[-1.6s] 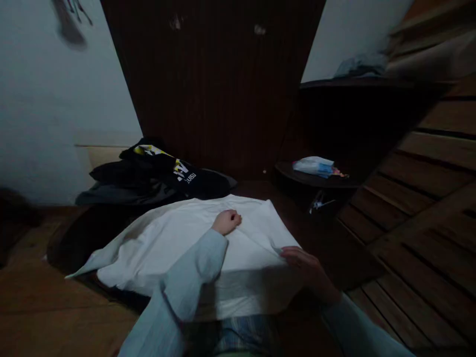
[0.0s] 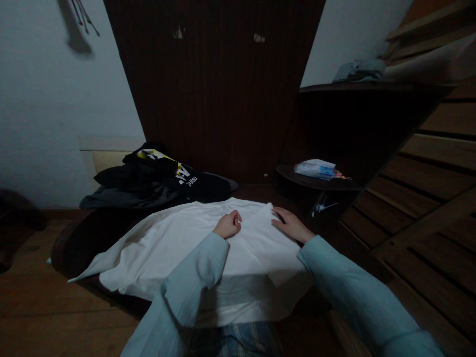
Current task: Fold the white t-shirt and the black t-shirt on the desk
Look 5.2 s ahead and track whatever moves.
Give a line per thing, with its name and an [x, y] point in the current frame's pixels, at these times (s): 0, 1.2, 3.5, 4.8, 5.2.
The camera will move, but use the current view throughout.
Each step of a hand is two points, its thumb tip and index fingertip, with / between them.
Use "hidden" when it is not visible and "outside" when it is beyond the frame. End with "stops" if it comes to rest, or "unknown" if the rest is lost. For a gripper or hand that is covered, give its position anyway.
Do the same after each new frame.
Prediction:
white t-shirt: [229, 258] [228, 259] [219, 263] stops
left hand: [236, 226]/[241, 223] [238, 225]/[243, 225] [167, 209]/[166, 215] [175, 218]/[180, 216] [167, 213]/[170, 209]
right hand: [273, 220]/[270, 212] [261, 218]/[265, 209] [213, 228]/[210, 220] stops

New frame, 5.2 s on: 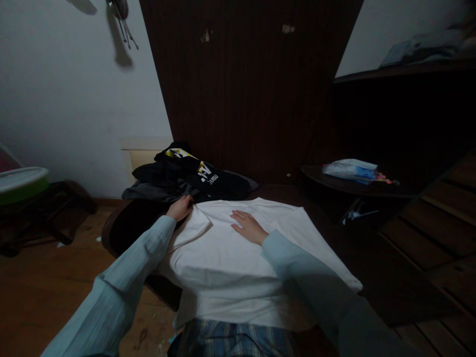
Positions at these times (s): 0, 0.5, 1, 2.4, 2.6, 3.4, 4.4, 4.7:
left hand: [190, 207]/[193, 204] [174, 247]/[171, 245] [161, 232]/[154, 234] [179, 242]/[182, 233] [181, 252]/[182, 238] [184, 286]/[188, 261] [161, 277]/[162, 264] [158, 281]/[166, 271]

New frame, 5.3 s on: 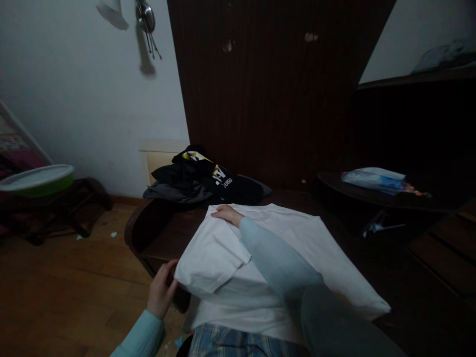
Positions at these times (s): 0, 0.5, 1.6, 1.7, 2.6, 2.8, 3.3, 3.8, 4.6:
left hand: [178, 275]/[178, 262] [181, 273]/[180, 260] [174, 257]/[183, 252] [182, 243]/[190, 239] [208, 226]/[213, 217] stops
right hand: [212, 217]/[216, 218] [213, 217]/[213, 217] [231, 226]/[232, 224] [238, 234]/[241, 234] [251, 251]/[252, 246] [255, 255]/[256, 252] [235, 303]/[228, 289] [226, 310]/[222, 290] [224, 323]/[218, 311]

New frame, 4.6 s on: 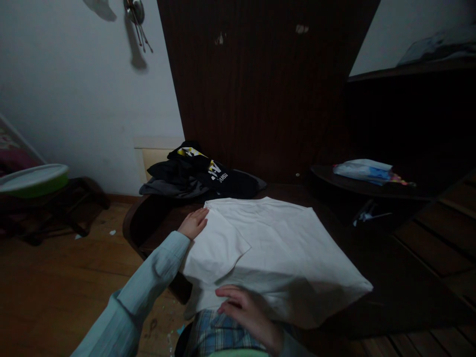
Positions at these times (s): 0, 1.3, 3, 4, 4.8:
left hand: [206, 220]/[209, 211] [206, 220]/[209, 211] [256, 234]/[256, 226] [277, 218]/[273, 214] [274, 218]/[270, 205]
right hand: [221, 306]/[215, 297] [254, 242]/[253, 244] [319, 228]/[323, 228] [285, 236]/[280, 234] [341, 287]/[348, 291]

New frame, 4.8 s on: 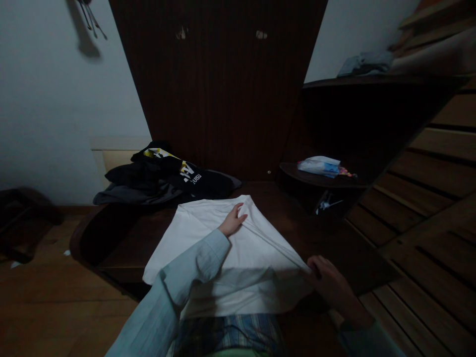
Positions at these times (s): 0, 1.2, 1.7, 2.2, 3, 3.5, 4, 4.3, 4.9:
white t-shirt: [225, 256] [221, 255] [221, 255] [220, 256] [220, 259] [219, 259] stops
left hand: [247, 216]/[244, 204] [242, 203]/[241, 201] [240, 200]/[239, 197] [239, 199]/[237, 196] [244, 226]/[243, 214] [237, 221]/[236, 210] [238, 221]/[237, 210] [216, 216]/[218, 211] [182, 212]/[183, 213]
right hand: [305, 272]/[310, 274] [267, 323]/[264, 321] [247, 319]/[240, 314] [231, 339]/[227, 335] [252, 240]/[249, 227] [235, 215]/[237, 207] stops

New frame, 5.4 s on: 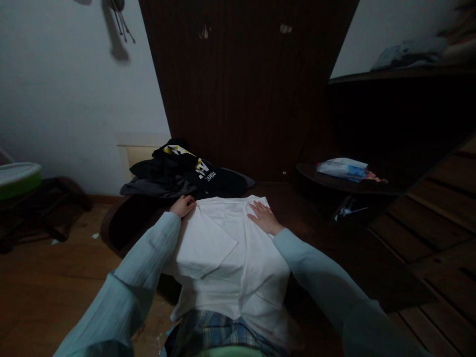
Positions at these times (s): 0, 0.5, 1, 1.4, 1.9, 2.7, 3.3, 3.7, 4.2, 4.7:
left hand: [195, 204]/[195, 204] [195, 202]/[193, 205] [197, 206]/[189, 201] [195, 207]/[190, 206] [195, 205]/[190, 208] [195, 205]/[190, 206] [195, 205]/[190, 206] [193, 207]/[186, 204] [190, 217]/[190, 211] [217, 227]/[216, 223]

